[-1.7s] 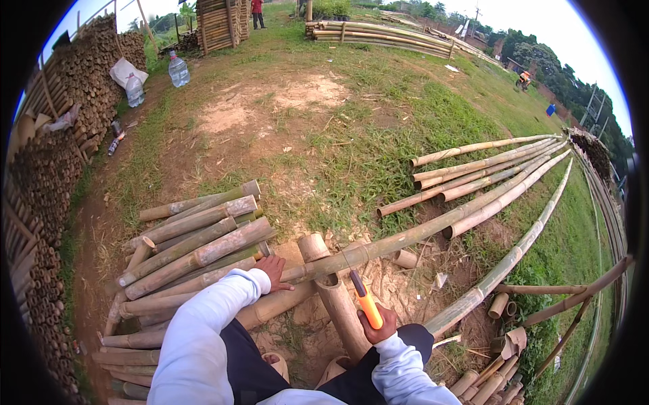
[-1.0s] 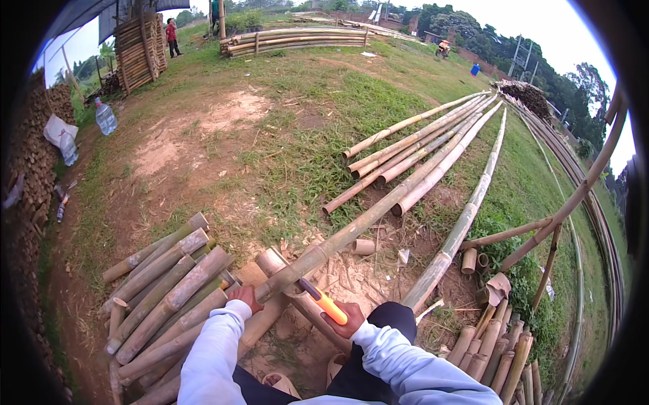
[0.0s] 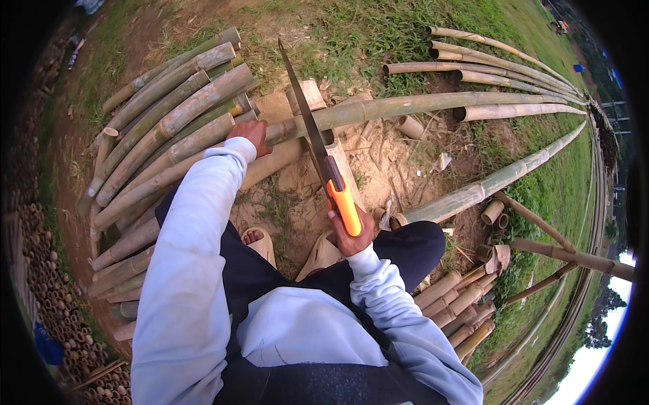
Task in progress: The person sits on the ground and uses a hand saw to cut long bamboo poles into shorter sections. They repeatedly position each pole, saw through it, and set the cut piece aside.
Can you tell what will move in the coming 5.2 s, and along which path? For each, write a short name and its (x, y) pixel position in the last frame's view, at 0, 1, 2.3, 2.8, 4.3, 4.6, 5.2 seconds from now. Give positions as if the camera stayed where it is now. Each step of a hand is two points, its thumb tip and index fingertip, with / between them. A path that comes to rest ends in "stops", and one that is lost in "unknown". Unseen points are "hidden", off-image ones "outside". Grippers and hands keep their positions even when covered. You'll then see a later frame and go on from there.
hand saw with orange handle: (327, 162) (309, 137) (332, 207) (336, 213) (332, 202) (312, 125) (309, 135)
long green bamboo pole: (416, 103) (400, 106) (394, 105) (394, 105) (395, 104) (405, 106) (402, 105)
right hand: (331, 212)/(335, 206) (316, 190)/(322, 194) (338, 258)/(339, 244) (341, 262)/(343, 253) (337, 251)/(339, 242) (318, 175)/(322, 180) (316, 189)/(320, 190)

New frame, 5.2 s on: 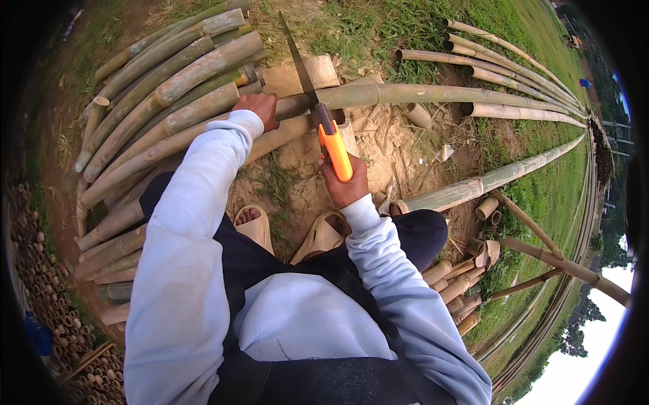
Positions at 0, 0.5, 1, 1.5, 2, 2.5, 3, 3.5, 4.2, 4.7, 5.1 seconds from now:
hand saw with orange handle: (320, 113) (314, 107) (318, 117) (338, 180) (341, 190) (344, 201) (349, 211) (344, 202) (331, 159) (315, 123) (322, 151)
tan bamboo measuring stick: (167, 148) (169, 155) (174, 173) stops
right hand: (324, 171)/(327, 172) (318, 157)/(322, 159) (320, 161)/(324, 162) (343, 231)/(344, 221) (348, 240)/(349, 231) (349, 248)/(350, 236) (354, 263)/(355, 252) (349, 250)/(350, 243) (341, 212)/(342, 211) (316, 171)/(320, 170) (328, 205)/(330, 203)

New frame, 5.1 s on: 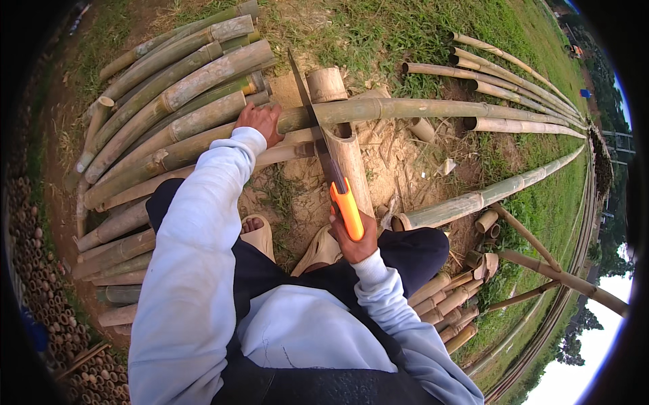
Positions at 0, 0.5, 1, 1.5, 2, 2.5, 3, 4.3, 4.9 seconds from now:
hand saw with orange handle: (330, 165) (321, 149) (316, 138) (315, 132) (326, 129) (322, 127) (322, 127) (320, 109) (321, 105)
long green bamboo pole: (416, 107) (420, 105) (424, 110) (425, 104) (428, 112) (417, 111) (421, 110) (422, 87) (422, 85)
left hand: (280, 137)/(275, 111) (280, 137)/(273, 112) (282, 137)/(273, 112) (281, 133)/(273, 109) (283, 135)/(277, 114) (280, 133)/(275, 112) (281, 134)/(275, 110) (275, 106)/(269, 85) (277, 101)/(272, 81)
right hand: (334, 219)/(336, 217) (328, 207)/(332, 207) (326, 197)/(331, 198) (326, 192)/(330, 194) (327, 182)/(332, 183) (323, 177)/(329, 182) (325, 177)/(329, 182) (322, 164)/(324, 161) (324, 161)/(326, 160)

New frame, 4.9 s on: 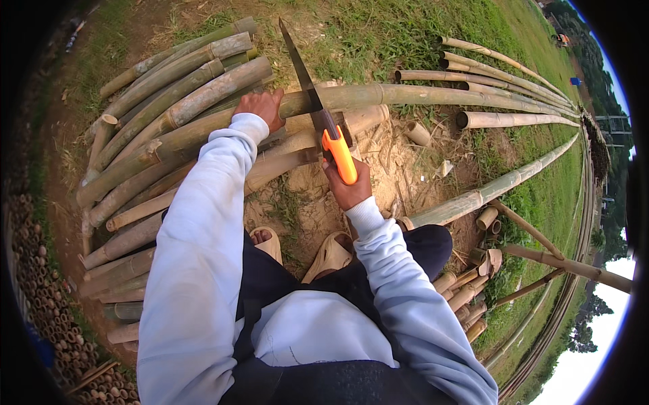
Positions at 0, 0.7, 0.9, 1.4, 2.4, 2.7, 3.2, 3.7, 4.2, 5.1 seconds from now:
hand saw with orange handle: (322, 119) (342, 195) (343, 183) (350, 214) (333, 168) (329, 150) (334, 175) (331, 164) (356, 159) (426, 147)
short green bamboo section: hidden hidden hidden hidden hidden hidden (187, 150) (160, 169) (114, 243) (145, 310)
left hand: (279, 117)/(273, 99) (274, 120)/(270, 102) (277, 122)/(271, 103) (275, 121)/(271, 104) (269, 118)/(270, 102) (274, 121)/(273, 104) (274, 125)/(272, 105) (253, 136)/(253, 113) (167, 221)/(160, 190) (183, 247)/(166, 221)
right hand: (329, 173)/(330, 172) (349, 248)/(349, 238) (351, 238)/(351, 231) (357, 270)/(356, 258) (337, 217)/(338, 212) (334, 203)/(335, 197) (342, 225)/(343, 223) (350, 222)/(348, 211) (371, 216)/(368, 226) (422, 209)/(417, 216)

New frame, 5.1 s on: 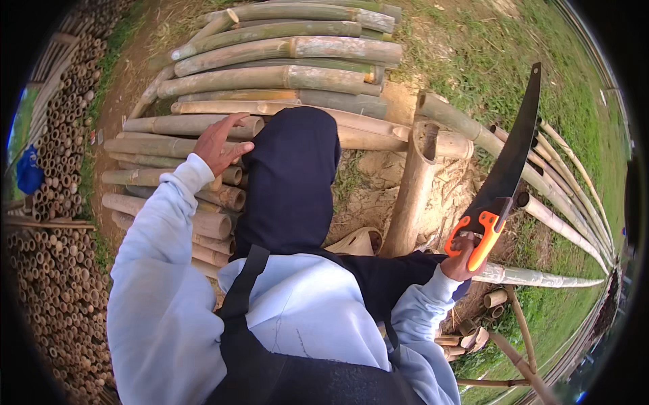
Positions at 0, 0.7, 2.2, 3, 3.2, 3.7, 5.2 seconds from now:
hand saw with orange handle: (499, 187) (524, 231) (525, 231) (525, 207) (525, 206) (527, 209) (521, 207)
long green bamboo pole: (522, 167) (545, 180) (496, 142) (480, 135) (480, 135) (480, 135) (511, 157)
tan bamboo measuring stick: (284, 109) (284, 109) (284, 109) (328, 100) (331, 100) (365, 69) (347, 66)
left hand: (245, 144)/(243, 114) (444, 129)/(455, 103) (276, 67)/(291, 41) (307, 105)/(323, 93) (326, 107)/(346, 89) (419, 123)/(422, 90) (409, 117)/(420, 83)
right hand: (468, 238)/(461, 242) (490, 242)/(495, 240) (493, 242)/(495, 239) (488, 231)/(493, 226) stops

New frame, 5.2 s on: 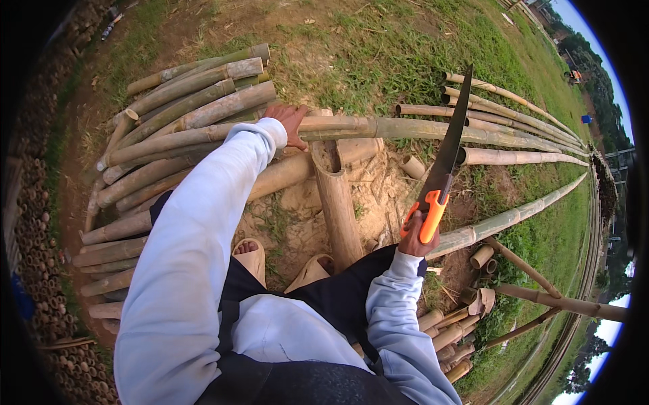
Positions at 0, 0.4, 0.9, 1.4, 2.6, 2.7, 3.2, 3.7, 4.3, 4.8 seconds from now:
hand saw with orange handle: (442, 170) (433, 161) (398, 159) (330, 166) (317, 199) (317, 162) (318, 174) (316, 168) (315, 154) (313, 129)
long green bamboo pole: (416, 129) (416, 126) (416, 113) (416, 119) (393, 117) stops
tan bamboo measuring stick: (223, 133) (224, 134) (208, 114) (199, 129) (193, 130) stops
left hand: (300, 147)/(299, 110) (302, 144)/(296, 128) (263, 131)/(258, 113) (235, 140)/(234, 118) (239, 143)/(234, 122) (242, 143)/(237, 122) (242, 142)/(237, 121) (242, 143)/(237, 121) (261, 126)/(237, 123) (264, 121)/(236, 120)
right hand: (420, 210)/(421, 206) (410, 204)/(413, 197) (382, 210)/(388, 205) (326, 220)/(330, 211) (311, 247)/(314, 243) (311, 213)/(314, 210) (315, 224)/(316, 218) (311, 215)/(313, 210) (306, 215)/(310, 216) (308, 185)/(310, 183)

